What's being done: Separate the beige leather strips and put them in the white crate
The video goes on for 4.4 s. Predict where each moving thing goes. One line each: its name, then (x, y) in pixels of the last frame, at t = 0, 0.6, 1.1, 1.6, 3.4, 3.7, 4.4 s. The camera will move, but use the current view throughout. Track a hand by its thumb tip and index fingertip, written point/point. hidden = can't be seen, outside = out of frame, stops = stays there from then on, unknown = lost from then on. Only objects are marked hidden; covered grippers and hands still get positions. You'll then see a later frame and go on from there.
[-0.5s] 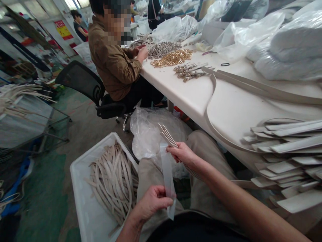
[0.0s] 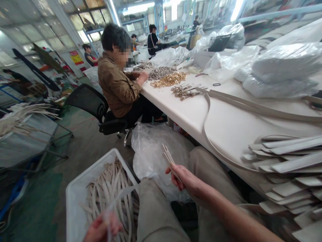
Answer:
bundle of beige leather strips: (170, 159) (169, 193) (159, 201) (155, 203) hidden (162, 203) (177, 188)
clear plastic sleeve: (141, 211) (109, 220) (134, 213) (136, 217) (135, 216) (133, 215) (158, 225)
beige leather strip: hidden (157, 216) (152, 219) (152, 220) (149, 217) (150, 215) (168, 227)
right hand: (169, 163)/(166, 175) (164, 214)/(168, 212) (161, 216)/(164, 216) (158, 216)/(157, 216) unknown

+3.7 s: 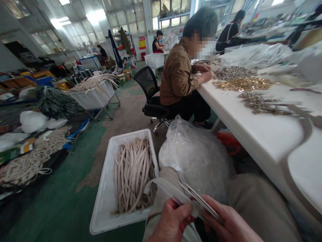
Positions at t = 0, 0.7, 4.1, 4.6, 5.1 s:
bundle of beige leather strips: (204, 203) (235, 202) (257, 221) (261, 223) (262, 220)
clear plastic sleeve: (171, 192) (199, 218) hidden hidden hidden
beige leather strip: (189, 204) (211, 228) hidden hidden hidden
clear plastic sleeve: hidden hidden hidden (179, 169) (175, 174)
left hand: (189, 202)/(186, 197) (186, 205)/(182, 203) (154, 160)/(151, 162) (182, 165)/(178, 166) (168, 179)/(168, 178)
right hand: (202, 214)/(193, 208) (219, 208)/(206, 204) (247, 223)/(233, 225) (255, 226)/(237, 223) (256, 223)/(241, 225)

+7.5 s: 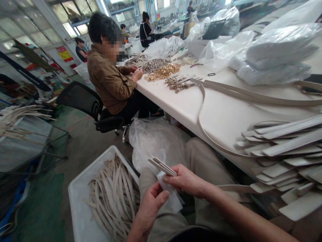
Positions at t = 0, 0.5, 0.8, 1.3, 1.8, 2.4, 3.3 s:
bundle of beige leather strips: (166, 168) (167, 170) (168, 169) (176, 155) (169, 160) (159, 172) (175, 189)
clear plastic sleeve: (170, 192) (166, 187) (168, 193) (149, 172) (147, 180) (155, 194) (135, 192)
left hand: (168, 189)/(171, 183) (173, 191)/(170, 183) (173, 192)/(173, 187) (130, 181)/(126, 176) (100, 211)/(111, 220) (167, 201)/(167, 202) (140, 189)/(145, 196)
right hand: (163, 181)/(172, 184) (168, 185)/(171, 187) (169, 180)/(174, 183) (171, 166)/(174, 171) (165, 173)/(168, 179) (160, 185)/(161, 190) (168, 203)/(176, 202)

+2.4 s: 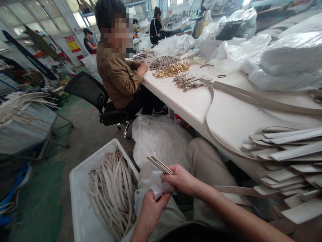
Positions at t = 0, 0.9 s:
bundle of beige leather strips: (163, 166) (177, 183)
clear plastic sleeve: (157, 186) (137, 183)
left hand: (169, 194)/(168, 195) (143, 180)/(147, 188)
right hand: (163, 178)/(164, 183) (170, 195)/(177, 195)

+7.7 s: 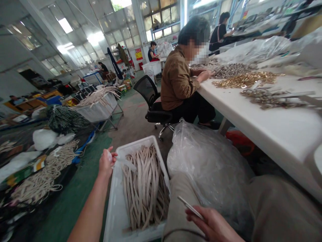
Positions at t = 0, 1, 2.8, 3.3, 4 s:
bundle of beige leather strips: (193, 210) (218, 199) (248, 182) (238, 178) (254, 183)
clear plastic sleeve: (110, 157) (189, 203) (225, 190) (205, 193) (209, 180)
left hand: (109, 148)/(116, 149) (216, 216)/(218, 226) (184, 199)/(174, 204) (208, 193)/(208, 190) (218, 174)/(207, 179)
right hand: (189, 219)/(187, 224) (208, 209)/(207, 211) (235, 189)/(233, 191) (231, 190)/(231, 190) (241, 180)/(235, 191)

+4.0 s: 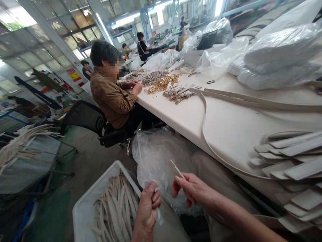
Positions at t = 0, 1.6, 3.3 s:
bundle of beige leather strips: (180, 173) (183, 182) (153, 212)
clear plastic sleeve: (153, 192) (160, 177) (119, 213)
left hand: (156, 182)/(155, 189) (165, 176)/(164, 185) unknown
right hand: (170, 178)/(172, 189) (177, 186)/(178, 204) (153, 220)/(160, 233)

